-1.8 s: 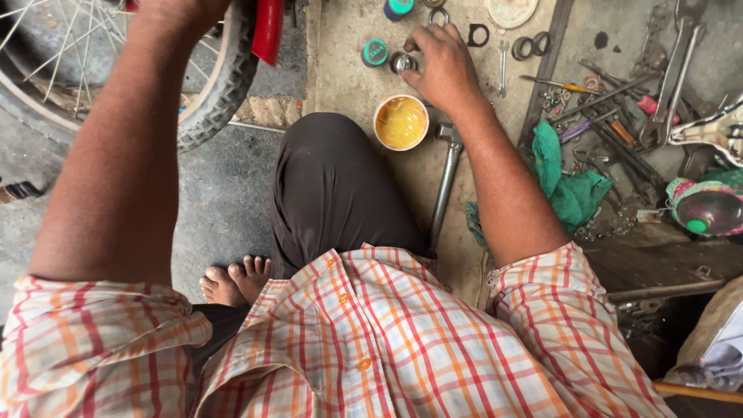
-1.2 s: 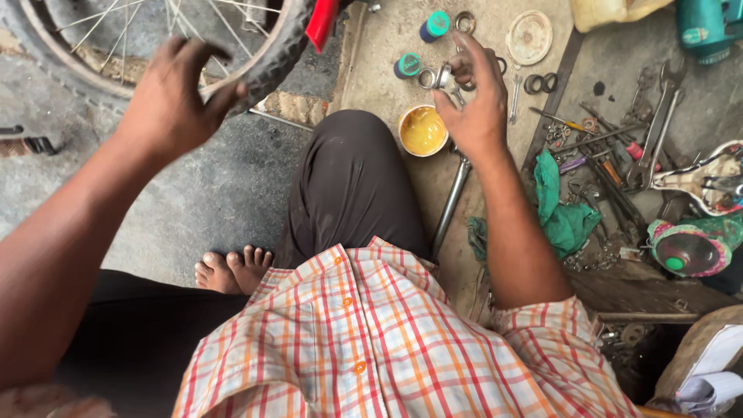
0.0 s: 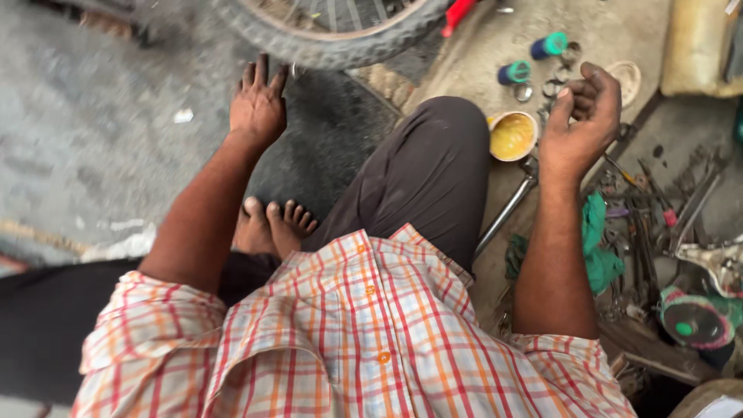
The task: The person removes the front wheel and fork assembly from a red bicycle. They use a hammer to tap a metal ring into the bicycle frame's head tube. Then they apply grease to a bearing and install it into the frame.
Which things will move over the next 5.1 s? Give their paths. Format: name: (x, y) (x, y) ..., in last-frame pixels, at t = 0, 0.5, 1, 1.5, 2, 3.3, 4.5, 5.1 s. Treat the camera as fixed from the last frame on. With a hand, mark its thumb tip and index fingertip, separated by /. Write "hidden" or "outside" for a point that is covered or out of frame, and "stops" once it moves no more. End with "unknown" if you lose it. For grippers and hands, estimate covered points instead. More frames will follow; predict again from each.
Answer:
silver headset bearing cup: hidden hidden (314, 98) (351, 115) (309, 116) (180, 32) hidden hidden
silver headset bearing cup: (524, 93) (515, 75) (546, 82) (387, 133) (276, 161) outside (129, 13) (124, 16)
left hand: (283, 97)/(286, 66) (331, 38)/(343, 24) (372, 101)/(372, 71) (344, 208)/(314, 141) (226, 244)/(174, 188) outside outside outside
right hand: (565, 97)/(584, 69) (518, 75)/(547, 42) (550, 92)/(622, 43) (381, 199)/(445, 80) (242, 234)/(268, 137) outside unknown

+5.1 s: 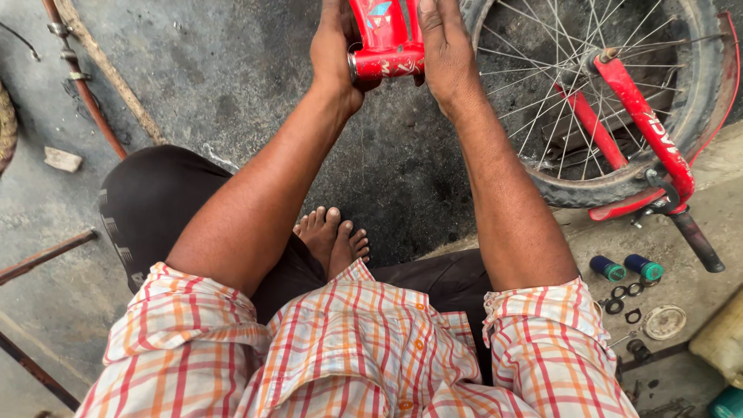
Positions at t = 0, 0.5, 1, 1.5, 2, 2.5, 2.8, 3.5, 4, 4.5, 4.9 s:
silver headset bearing cup: hidden hidden hidden (358, 163) (405, 179) stops
silver headset bearing cup: (352, 66) (354, 67) (362, 76) (369, 85) (376, 94) (376, 94) (370, 91) (355, 82) (356, 84) (356, 87) (356, 90)
red bicycle frame: (387, 43) (387, 41) (412, 61) (412, 61) (412, 61) (412, 61) (407, 46) (390, 58) (389, 60) (393, 64) (387, 67)
steel hammer: (530, 381) (530, 381) (530, 381) (516, 381) outside (337, 205) (363, 144) (320, 149) (336, 151) (354, 154) (337, 156)
left hand: outside/(379, 12) outside (372, 105)/(370, 114) (422, 238)/(429, 221) (516, 360)/(511, 327) (349, 171)/(339, 162) (375, 113)/(355, 91) (336, 117)/(326, 107) (346, 127)/(327, 105) (357, 126)/(342, 111) (350, 129)/(335, 117)
right hand: (435, 6)/outside outside (419, 190)/(458, 151) (516, 373)/(541, 379) (588, 406)/(637, 415) (497, 141)/(504, 117) (448, 22)/(445, 1) (427, 36)/(425, 13) (432, 40)/(429, 17) (436, 39)/(431, 15) (431, 46)/(434, 22)

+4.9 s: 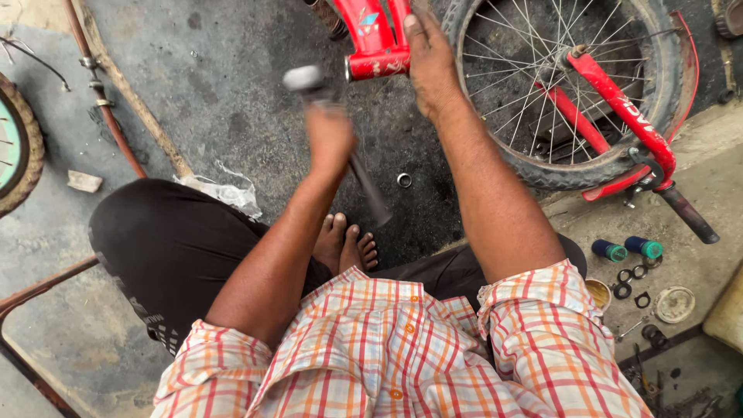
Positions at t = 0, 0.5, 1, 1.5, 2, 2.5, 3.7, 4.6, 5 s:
silver headset bearing cup: (404, 180) (404, 180) (404, 180) (404, 180) (404, 180) hidden (395, 61) stops
silver headset bearing cup: (348, 69) (344, 69) (339, 70) (333, 71) (326, 72) (326, 72) hidden hidden hidden
red bicycle frame: (376, 42) (381, 40) (368, 43) (365, 46) (366, 71) (366, 71) (368, 27) (368, 24) (368, 20)
steel hammer: (334, 134) (346, 131) (321, 123) (330, 139) (314, 160) (333, 154) stops
left hand: (345, 94)/(330, 86) (357, 96)/(336, 73) (341, 81)/(318, 52) (339, 100)/(317, 75) (316, 132)/(313, 128) (315, 97)/(286, 79) (365, 19)/(368, 22) (373, 21)/(372, 19) (371, 21)/(372, 19)
right hand: (416, 6)/outside (410, 5)/outside (400, 3)/outside (400, 8)/outside (394, 137)/(397, 124) (395, 185)/(388, 175) (393, 87)/(424, 47) (441, 49)/(417, 22) (384, 66)/(422, 20)

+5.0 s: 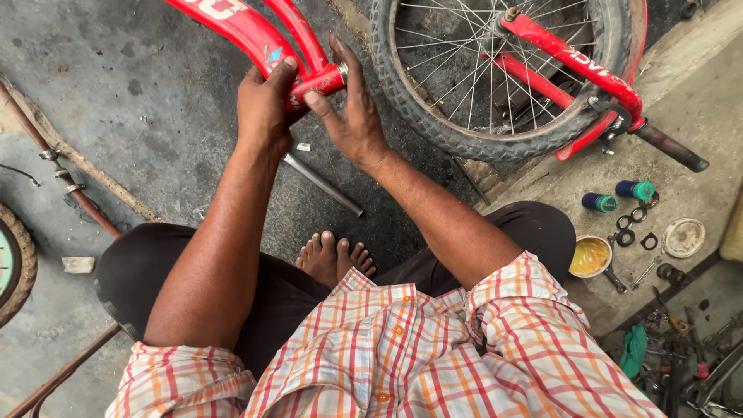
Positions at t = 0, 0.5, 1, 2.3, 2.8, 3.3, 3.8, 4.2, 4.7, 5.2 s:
silver headset bearing cup: (344, 74) (351, 71) (345, 59) (347, 60) (339, 50) (341, 44) (340, 58) (339, 52) (338, 43) (335, 58)
red bicycle frame: (288, 55) (290, 54) (285, 46) (288, 47) (284, 35) (286, 32) (282, 37) (284, 29) (285, 33) (284, 42)
left hand: (288, 57)/(292, 52) (291, 57)/(294, 53) (286, 50)/(288, 48) (289, 49)/(293, 51) (286, 33)/(289, 38) (288, 29)/(290, 37) (284, 36)/(289, 43) (287, 27)/(289, 34) (287, 31)/(290, 35) (285, 46)/(285, 48)
right hand: (311, 99)/(340, 40) (371, 25)/(327, 29) (360, 12)/(323, 9) outside/(316, 1) outside/(293, 3) outside/(300, 15) outside/(303, 30) outside/(312, 31) outside (296, 159)/(298, 142)

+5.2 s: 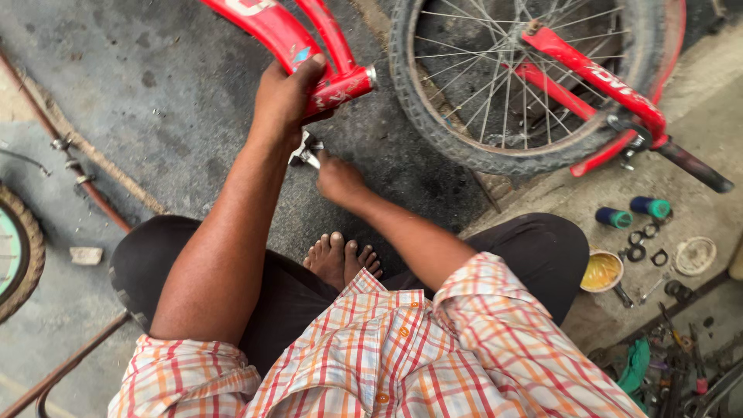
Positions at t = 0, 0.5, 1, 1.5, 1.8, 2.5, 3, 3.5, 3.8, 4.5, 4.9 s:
silver headset bearing cup: (371, 78) (365, 84) (367, 84) (368, 83) (361, 86) (373, 79) (373, 79) (345, 90) (328, 98) hidden hidden
red bicycle frame: (313, 53) (304, 57) (307, 54) (308, 57) (302, 59) (316, 53) (310, 51) (279, 61) (261, 70) (273, 90) (273, 90)
steel hammer: (325, 172) (425, 120) (407, 131) (396, 143) (425, 123) (404, 120) (409, 137) (374, 167) (353, 183) stops
left hand: (316, 59)/(314, 59) (316, 66)/(314, 66) (318, 61)/(317, 64) (318, 64)/(318, 65) (321, 69)/(318, 66) (310, 48)/(318, 58) (231, 31)/(316, 39) (232, 45)/(283, 46) (240, 58)/(300, 53) (430, 240)/(433, 225) (439, 292)/(443, 273)
right hand: (314, 166)/(317, 150) (407, 132)/(415, 98) (402, 130)/(399, 113) (396, 140)/(398, 122) (421, 129)/(416, 111) (387, 140)/(382, 121) (387, 160)/(382, 140) (371, 186)/(386, 156) (368, 213)/(366, 195) (592, 375)/(631, 373) (601, 411)/(613, 417)

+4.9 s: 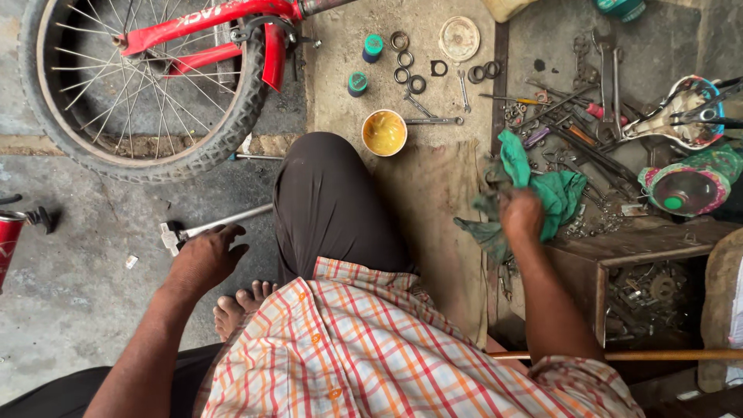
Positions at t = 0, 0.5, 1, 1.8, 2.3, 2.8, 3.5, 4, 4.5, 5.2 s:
blue bottle with green cap: (373, 48) (373, 48) (373, 48) (373, 48) (375, 8) (314, 108) (371, 43) (373, 55) stops
small blue bottle: (356, 85) (356, 85) (356, 85) (356, 85) (356, 85) (356, 85) (338, 117) (322, 144) (327, 161) (307, 190)
green bottle cap: (358, 81) (358, 81) (358, 81) (358, 81) (358, 81) (358, 81) (344, 113) (332, 141) (336, 156) (367, 133)
dirty dark green rag: (490, 221) (504, 198) (479, 194) stops
left hand: (244, 248)/(240, 231) (244, 243)/(237, 228) (262, 222)/(254, 209) (264, 186)/(261, 175) (254, 169)/(251, 159) (296, 106)/(295, 80) (296, 121)/(296, 107) (285, 132)/(305, 129) (286, 164)/(304, 159) (263, 168)/(286, 203)
right hand: (498, 192)/(510, 187) (518, 178)/(528, 171) (491, 160)/(517, 136) (369, 80)/(373, 56) (362, 12)/outside (312, 110)/(321, 84) (361, 47)/(372, 30) (301, 152)/(306, 115) (310, 185)/(325, 160) (325, 163)/(309, 137)

